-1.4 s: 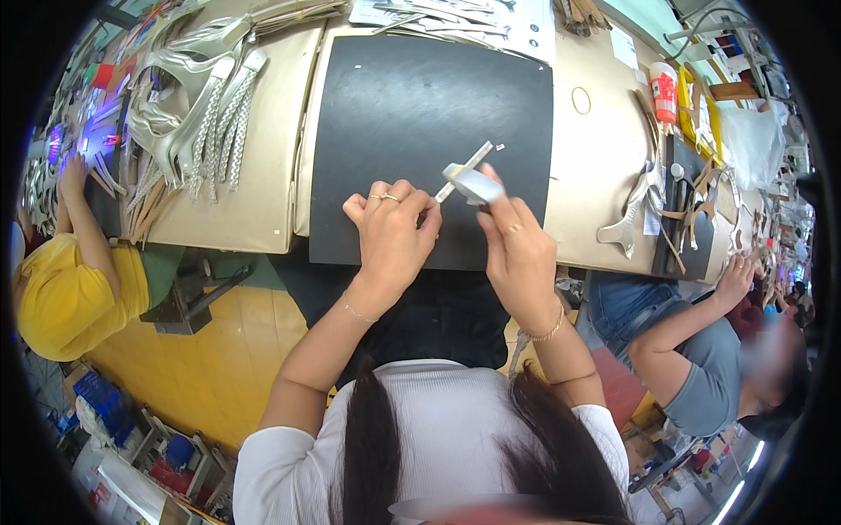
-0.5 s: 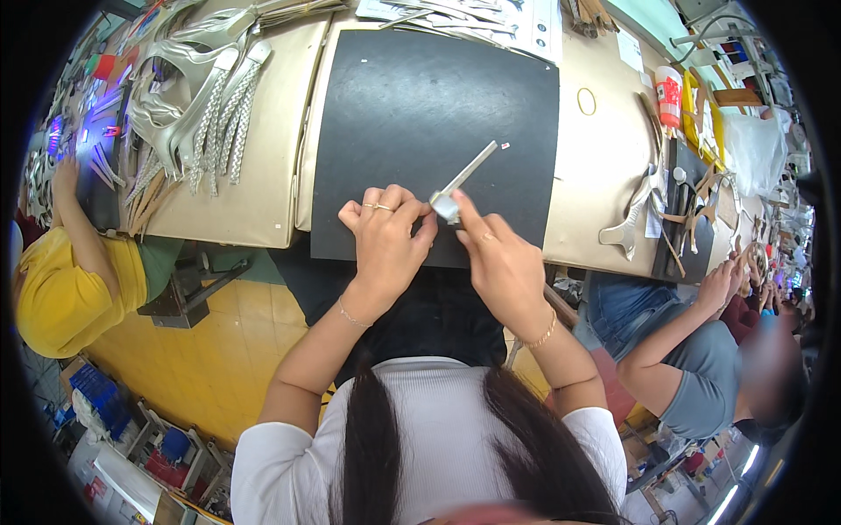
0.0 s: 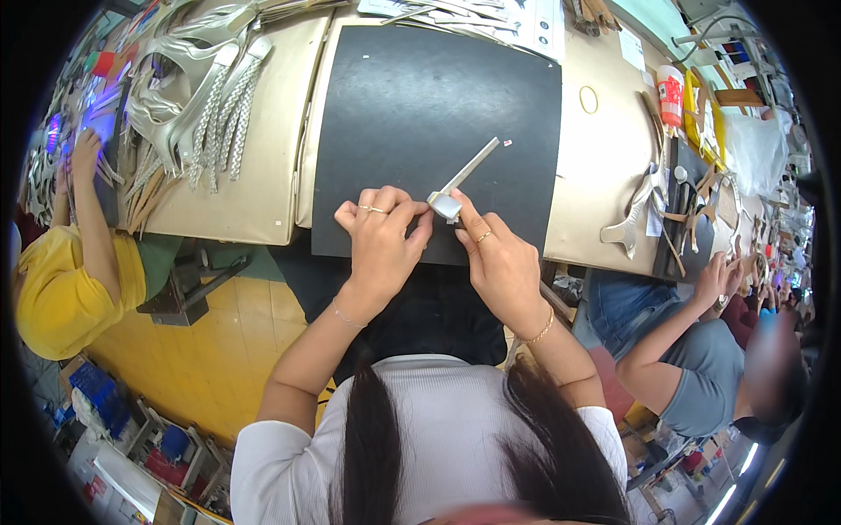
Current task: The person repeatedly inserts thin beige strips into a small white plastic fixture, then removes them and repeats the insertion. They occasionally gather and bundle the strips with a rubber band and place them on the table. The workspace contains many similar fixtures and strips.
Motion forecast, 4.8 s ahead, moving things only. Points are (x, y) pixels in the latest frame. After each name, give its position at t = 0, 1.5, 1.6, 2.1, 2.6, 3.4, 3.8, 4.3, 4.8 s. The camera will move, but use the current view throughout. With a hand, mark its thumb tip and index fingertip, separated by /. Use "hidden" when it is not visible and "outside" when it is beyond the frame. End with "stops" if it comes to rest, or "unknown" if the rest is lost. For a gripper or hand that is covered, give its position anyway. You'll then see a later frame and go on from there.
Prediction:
hammer with wooden handle: (448, 209) (448, 208) (449, 209) (433, 207) (412, 211) (404, 207) stops
single silvery beige strip: (468, 168) (465, 170) (467, 170) (464, 168) (436, 166) (430, 157) stops
left hand: (426, 217)/(421, 209) (423, 219)/(417, 205) (425, 216)/(420, 208) (417, 221)/(412, 217) (396, 224)/(394, 208) (394, 221)/(388, 200) stops
right hand: (462, 233)/(458, 186) (460, 236)/(456, 191) (460, 235)/(457, 190) (449, 238)/(444, 191) (437, 244)/(428, 194) (425, 236)/(417, 192) stops

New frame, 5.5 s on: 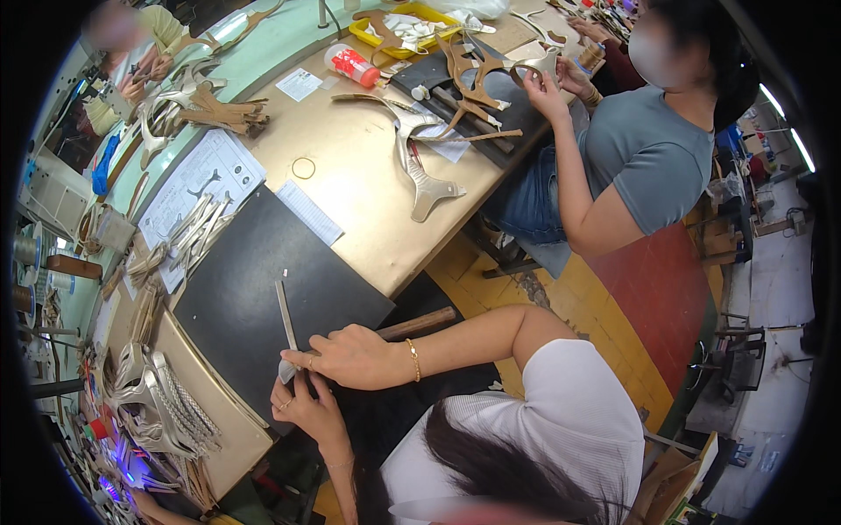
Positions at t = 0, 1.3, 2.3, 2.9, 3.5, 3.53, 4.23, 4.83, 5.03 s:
hammer with wooden handle: (289, 369) (292, 358) (302, 353) (278, 301) (275, 279) (272, 284) (294, 254) (289, 274) (291, 276)
single silvery beige strip: (286, 319) (290, 313) (293, 309) (291, 311) (288, 296) (288, 297) (270, 301) (213, 225) hidden
left hand: (313, 372)/(296, 364) (317, 372)/(302, 362) (328, 368)/(311, 360) (327, 340)/(302, 324) (309, 328)/(295, 312) (309, 327)/(295, 312) (276, 324)/(269, 313) (216, 246)/(199, 243) (215, 248)/(180, 212)
right hand: (321, 366)/(284, 353) (326, 361)/(291, 342) (332, 349)/(294, 339) (305, 309)/(269, 290) (302, 295)/(269, 276) (299, 293)/(266, 275) (314, 264)/(289, 239) (312, 279)/(292, 259) (315, 284)/(293, 264)

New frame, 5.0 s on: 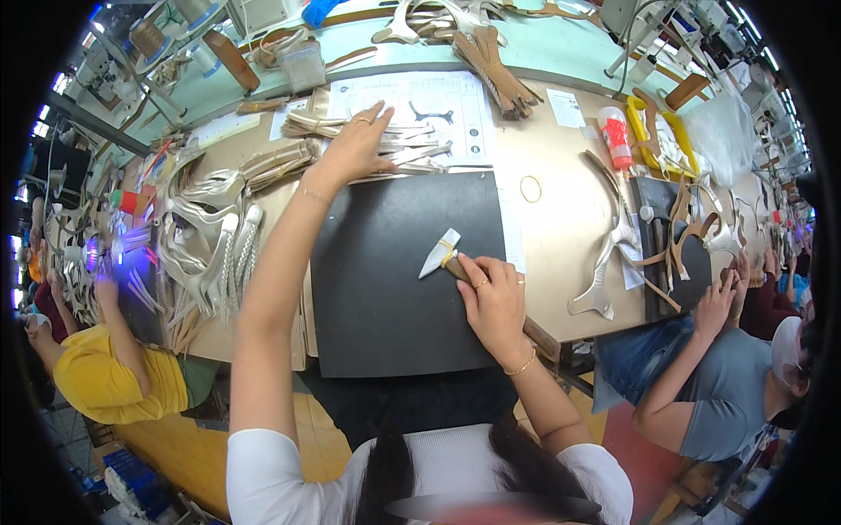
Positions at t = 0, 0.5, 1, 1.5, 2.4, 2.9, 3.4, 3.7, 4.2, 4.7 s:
hammer with wooden handle: (453, 265) (452, 268) (453, 269) (453, 267) (467, 214) (482, 239) stops
bunch of silvery beige strips: (401, 147) (404, 163) (401, 169) (395, 170) (354, 152) (395, 263) (401, 277) (389, 295) (399, 286) (400, 294)
left hand: (392, 169)/(385, 110) (389, 178)/(395, 147) (394, 183)/(391, 167) (400, 189)/(388, 178) (376, 164)/(378, 143) (419, 278)/(415, 248) (420, 289)/(414, 275) (424, 290)/(420, 266) stops
right hand: (462, 285)/(462, 256) (460, 287)/(460, 259) (460, 286)/(461, 258) (458, 286)/(460, 258) (463, 228)/(475, 188) (417, 264)/(408, 242) (395, 323)/(393, 281) (383, 338)/(357, 284) (404, 311)/(394, 300) (379, 338)/(356, 299)

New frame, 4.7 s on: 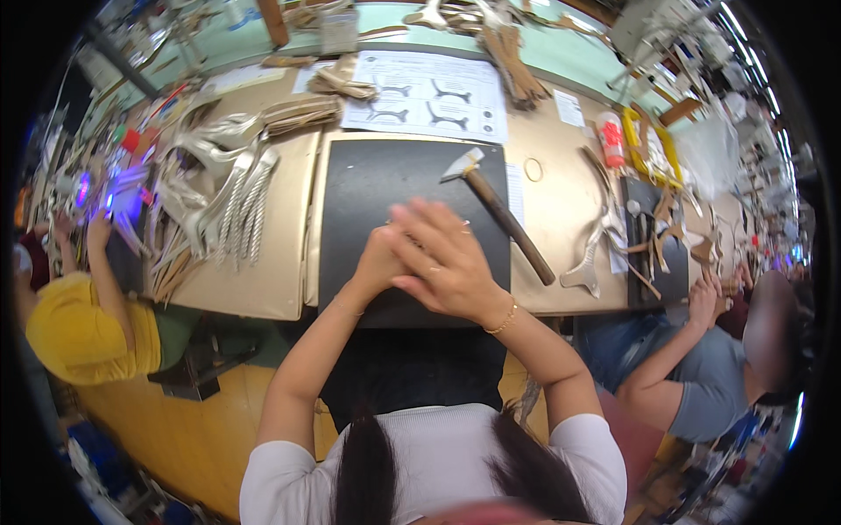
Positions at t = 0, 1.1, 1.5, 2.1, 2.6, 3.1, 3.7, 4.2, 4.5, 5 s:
bunch of silvery beige strips: (411, 244) (399, 246) (424, 273) (391, 246) (363, 243) (429, 281) (369, 252) (444, 271) (435, 275) (423, 101)
yellow rubber band: (532, 169) (513, 203) (409, 250) (410, 283) (450, 247) (442, 277) (436, 263) (445, 273) (426, 276) (427, 100)
left hand: (433, 244)/(430, 225) (437, 256)/(416, 259) (446, 284)/(437, 270) (421, 265)/(412, 245) (403, 251)/(385, 243) (422, 304)/(397, 220) (401, 259)/(392, 248) (435, 292)/(433, 241) (426, 291)/(433, 249) (362, 105)/(366, 80)
right hand: (391, 281)/(380, 232) (514, 196)/(517, 178) (423, 290)/(421, 243) (422, 328)/(429, 313) (532, 244)/(514, 220) (422, 318)/(432, 229) (519, 274)/(505, 272) (431, 303)/(461, 236) (448, 284)/(458, 251) (577, 396)/(570, 379)

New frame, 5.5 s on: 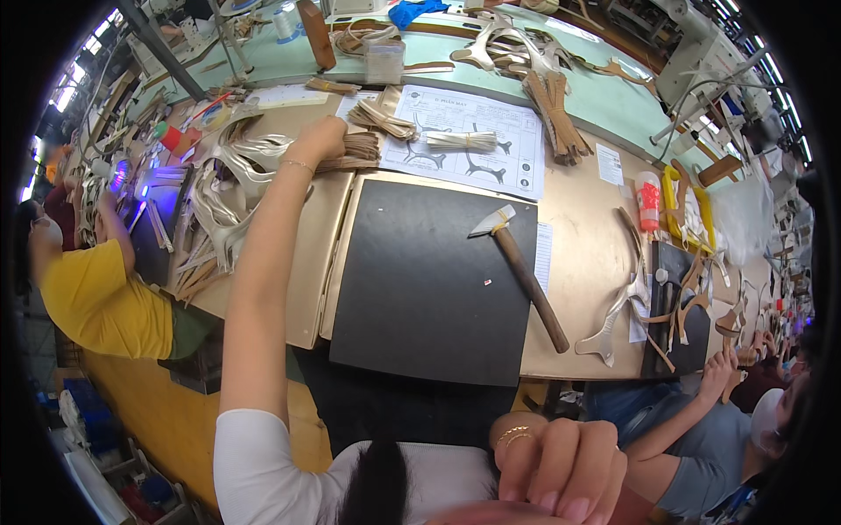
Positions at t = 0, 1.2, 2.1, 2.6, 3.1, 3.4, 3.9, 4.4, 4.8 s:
wide bundle of tan and cream strips: (350, 155) (456, 312) (507, 320) (458, 325) (449, 343) (451, 368) (446, 373) (427, 326) (416, 270)
narrow bundle of tan strips: (355, 142) (434, 298) (418, 191) (407, 197) stops
yellow rubber band: hidden hidden (501, 309) (453, 311) (458, 332) (518, 320) (543, 337) (511, 319) (569, 251)
left hand: (338, 148)/(341, 136) (435, 315)/(438, 282) (413, 205)/(414, 166) (464, 344)/(470, 302) (447, 358)/(456, 330) (446, 386)/(457, 367) (431, 377)/(456, 368) (424, 340)/(430, 323) (413, 277)/(409, 263)
right hand: outside (432, 322)/(474, 265) (500, 307)/(510, 283) (448, 320)/(493, 288) (507, 329)/(501, 336) (576, 281)/(562, 290) (638, 296)/(609, 300) (598, 284)/(598, 282) (563, 252)/(569, 244)

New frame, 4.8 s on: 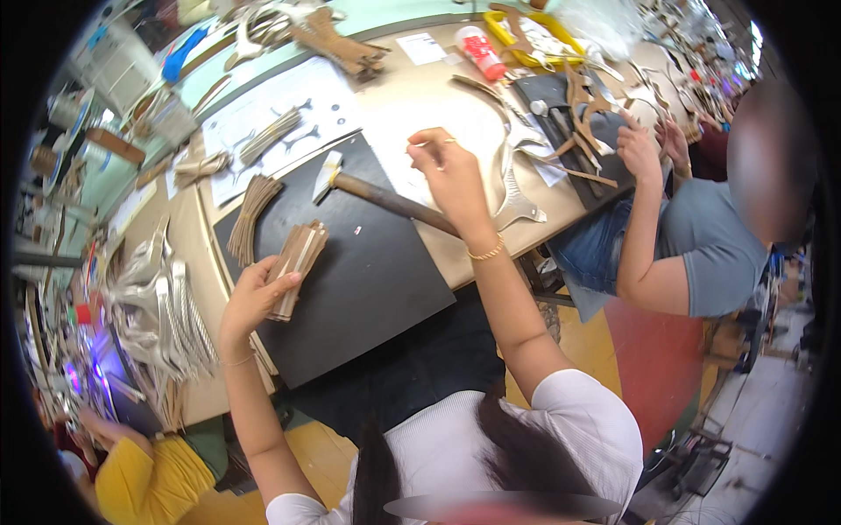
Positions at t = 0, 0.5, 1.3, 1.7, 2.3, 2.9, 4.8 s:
hammer with wooden handle: (372, 194) (372, 196) (424, 207) (404, 248) (409, 251) (385, 267) (370, 267)
wide bundle of tan and cream strips: (296, 268) (269, 233) (292, 236) (284, 244) stops
yellow rubber band: (413, 150) (395, 154) stops
left hand: (300, 274)/(295, 264) (263, 248)/(251, 227) (297, 245)/(287, 226) (304, 245)/(298, 242) (355, 296)/(352, 286) (355, 292)/(359, 275) (362, 298)/(361, 284)
right hand: (407, 154)/(409, 144) (387, 211)/(391, 187) (410, 228)/(413, 224) (396, 267)/(400, 261) (404, 270)/(402, 248) (407, 283)/(386, 254) (391, 282)/(367, 252)

